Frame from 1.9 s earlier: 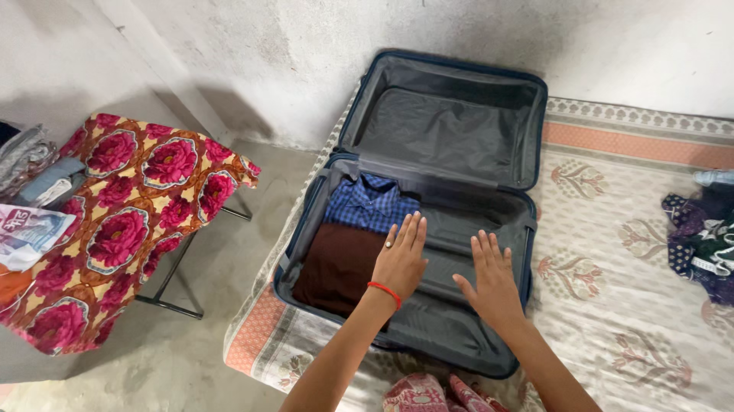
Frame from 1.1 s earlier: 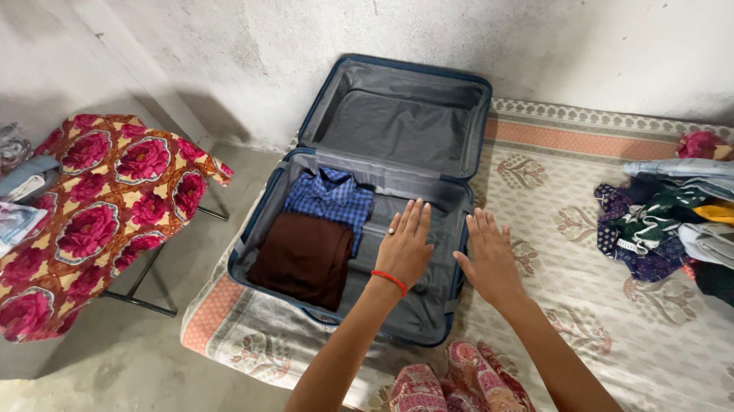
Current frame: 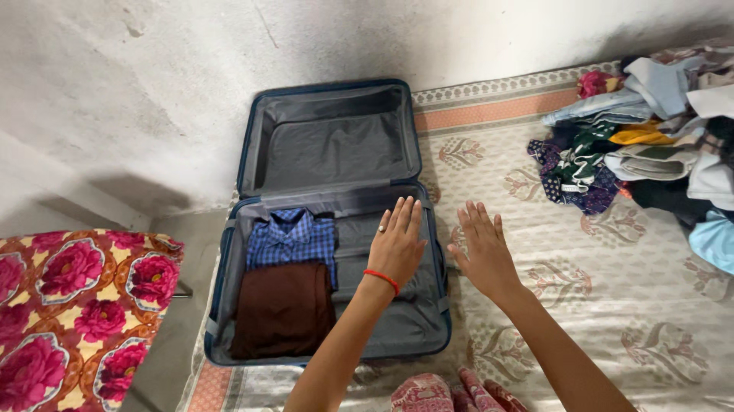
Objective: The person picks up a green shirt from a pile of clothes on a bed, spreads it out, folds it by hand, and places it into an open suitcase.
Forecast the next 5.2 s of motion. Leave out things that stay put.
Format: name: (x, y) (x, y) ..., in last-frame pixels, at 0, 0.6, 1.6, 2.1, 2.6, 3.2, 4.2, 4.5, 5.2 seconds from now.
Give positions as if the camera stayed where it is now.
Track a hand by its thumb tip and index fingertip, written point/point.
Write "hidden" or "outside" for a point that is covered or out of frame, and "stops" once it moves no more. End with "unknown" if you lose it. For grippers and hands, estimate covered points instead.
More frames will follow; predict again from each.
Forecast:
pile of mixed clothes: (665, 149) (665, 149) (665, 149) (665, 149) (665, 149) (665, 149) (665, 149) (665, 149) outside
left hand: (424, 242)/(416, 202) (481, 236)/(478, 196) (660, 247)/(672, 200) (706, 258)/(726, 215) outside outside outside outside outside
right hand: (451, 247)/(462, 209) (508, 247)/(523, 208) (671, 258)/(705, 223) (712, 271)/outside outside outside outside outside outside

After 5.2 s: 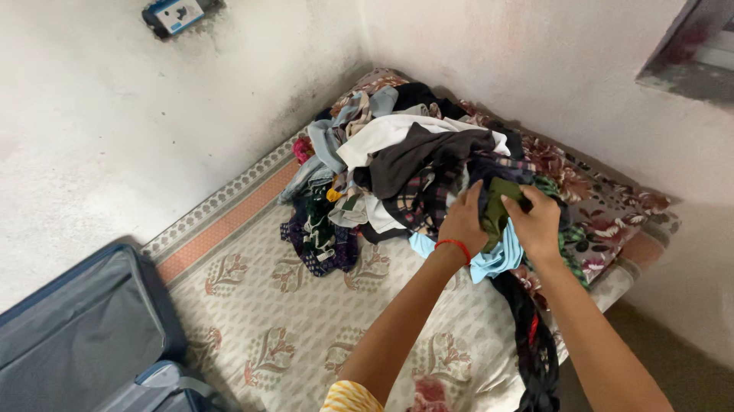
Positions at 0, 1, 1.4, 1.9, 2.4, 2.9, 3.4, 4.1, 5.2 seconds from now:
olive green shirt: (501, 206) (497, 212) (504, 217) (555, 164) (563, 146) (503, 201) (484, 163) (537, 120) (457, 112)
pile of mixed clothes: (427, 183) (428, 180) (433, 173) (423, 177) (423, 173) (420, 171) (414, 162) (406, 164) (409, 178)
left hand: (481, 230)/(479, 180) (490, 212)/(485, 200) (480, 240)/(485, 199) (448, 208)/(428, 182) (464, 180)/(442, 167) (476, 165)/(483, 150) (457, 197)/(429, 159) (443, 191)/(427, 169) (473, 102)/(467, 99)
right hand: (505, 196)/(515, 187) (490, 219)/(489, 201) (499, 174)/(497, 183) (574, 123)/(541, 127) (567, 95)/(534, 107) (495, 166)/(486, 158) (491, 143)/(480, 138) (532, 89)/(519, 86) (482, 103)/(492, 57)

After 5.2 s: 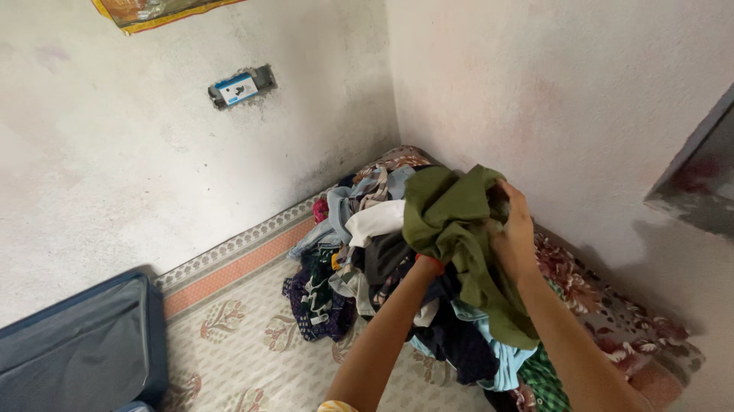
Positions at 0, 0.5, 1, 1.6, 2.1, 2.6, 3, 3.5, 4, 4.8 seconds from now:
olive green shirt: (461, 227) (453, 218) (381, 283) (306, 383) (323, 410) (354, 406) outside outside (321, 411) outside
pile of mixed clothes: (396, 263) (396, 263) (396, 263) (396, 263) (396, 263) (396, 263) (396, 263) (396, 263) (396, 263) (436, 262)
left hand: (479, 218)/(478, 211) (466, 195)/(473, 185) (361, 261)/(375, 249) (280, 363)/(287, 353) (267, 409)/(265, 404) (311, 399)/(308, 404) (407, 384)/(397, 360) (375, 383)/(367, 386) (308, 383)/(292, 375) (421, 320)/(408, 315)
right hand: (488, 221)/(501, 183) (480, 242)/(497, 215) (408, 266)/(406, 244) (338, 381)/(321, 343) (307, 386)/(295, 364) (351, 381)/(346, 361) (427, 372)/(416, 357) (390, 385)/(383, 373) (383, 385)/(376, 367) (452, 323)/(469, 307)

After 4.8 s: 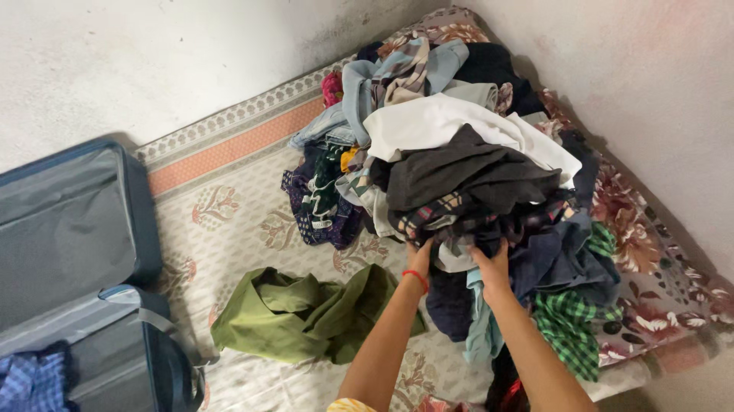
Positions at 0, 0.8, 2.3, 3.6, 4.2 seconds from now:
olive green shirt: (307, 315) (307, 315) (318, 308) (286, 243) (320, 248)
pile of mixed clothes: (470, 183) (469, 152) (452, 143) stops
left hand: (433, 237)/(418, 227) (517, 190)/(500, 185) (296, 286)/(290, 278) (181, 267)/(168, 262) (316, 286)/(312, 273)
right hand: (470, 248)/(493, 230) (550, 190)/(580, 161) (334, 292)/(331, 277) (310, 220)/(305, 200) (326, 283)/(319, 273)

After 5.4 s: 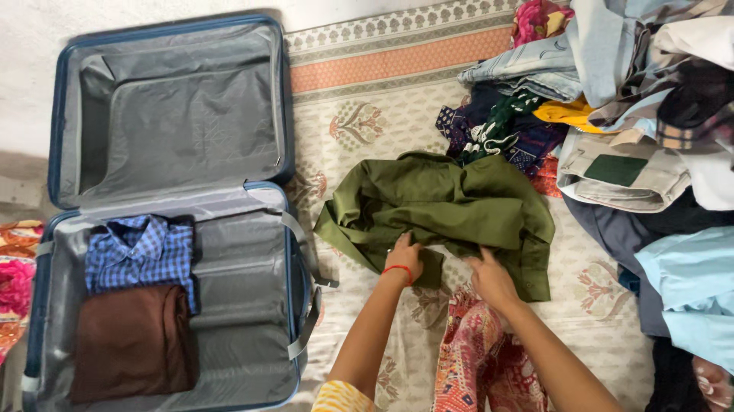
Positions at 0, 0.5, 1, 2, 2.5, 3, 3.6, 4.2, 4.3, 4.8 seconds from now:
olive green shirt: (438, 217) (443, 219) (460, 258) (460, 256) (431, 208) (431, 205) (433, 213) (434, 212) (434, 213) (435, 221)
left hand: (420, 258)/(423, 244) (407, 263)/(405, 254) (414, 321)/(407, 310) (379, 221)/(360, 208) (324, 193)/(320, 187) (359, 256)/(352, 241) (336, 278)/(335, 278) (345, 216)/(323, 206) (339, 217)/(320, 211) (341, 250)/(327, 223)
right hand: (476, 270)/(469, 253) (494, 269)/(504, 258) (555, 331)/(551, 328) (476, 218)/(483, 215) (446, 118)/(450, 84) (432, 257)/(428, 246) (431, 295)/(428, 288) (419, 296)/(412, 271) (419, 297)/(413, 272) (417, 308)/(418, 288)

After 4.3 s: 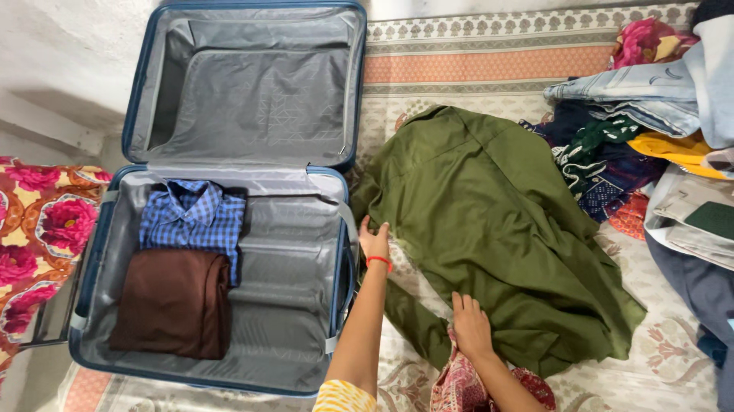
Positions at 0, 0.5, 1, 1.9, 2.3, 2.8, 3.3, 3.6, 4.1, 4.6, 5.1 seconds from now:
olive green shirt: (491, 235) (491, 244) (480, 250) (475, 251) (479, 248) (503, 256) (480, 254) (487, 251) (496, 256) stops
left hand: (388, 220)/(368, 210) (385, 254)/(376, 224) (484, 353)/(478, 352) (592, 297)/(594, 280) (598, 270)/(600, 266) (610, 359)/(600, 328) (528, 386)/(538, 360) (517, 346)/(522, 339) (526, 336)/(522, 333) (547, 376)/(533, 365) (538, 391)/(531, 377)
right hand: (458, 319)/(456, 292) (455, 331)/(459, 310) (482, 380)/(484, 371) (615, 323)/(617, 313) (641, 309)/(639, 300) (662, 326)/(663, 307) (604, 357)/(613, 344) (606, 367)/(604, 353) (606, 361)/(603, 348) (616, 354)/(615, 348) (594, 373)/(611, 365)

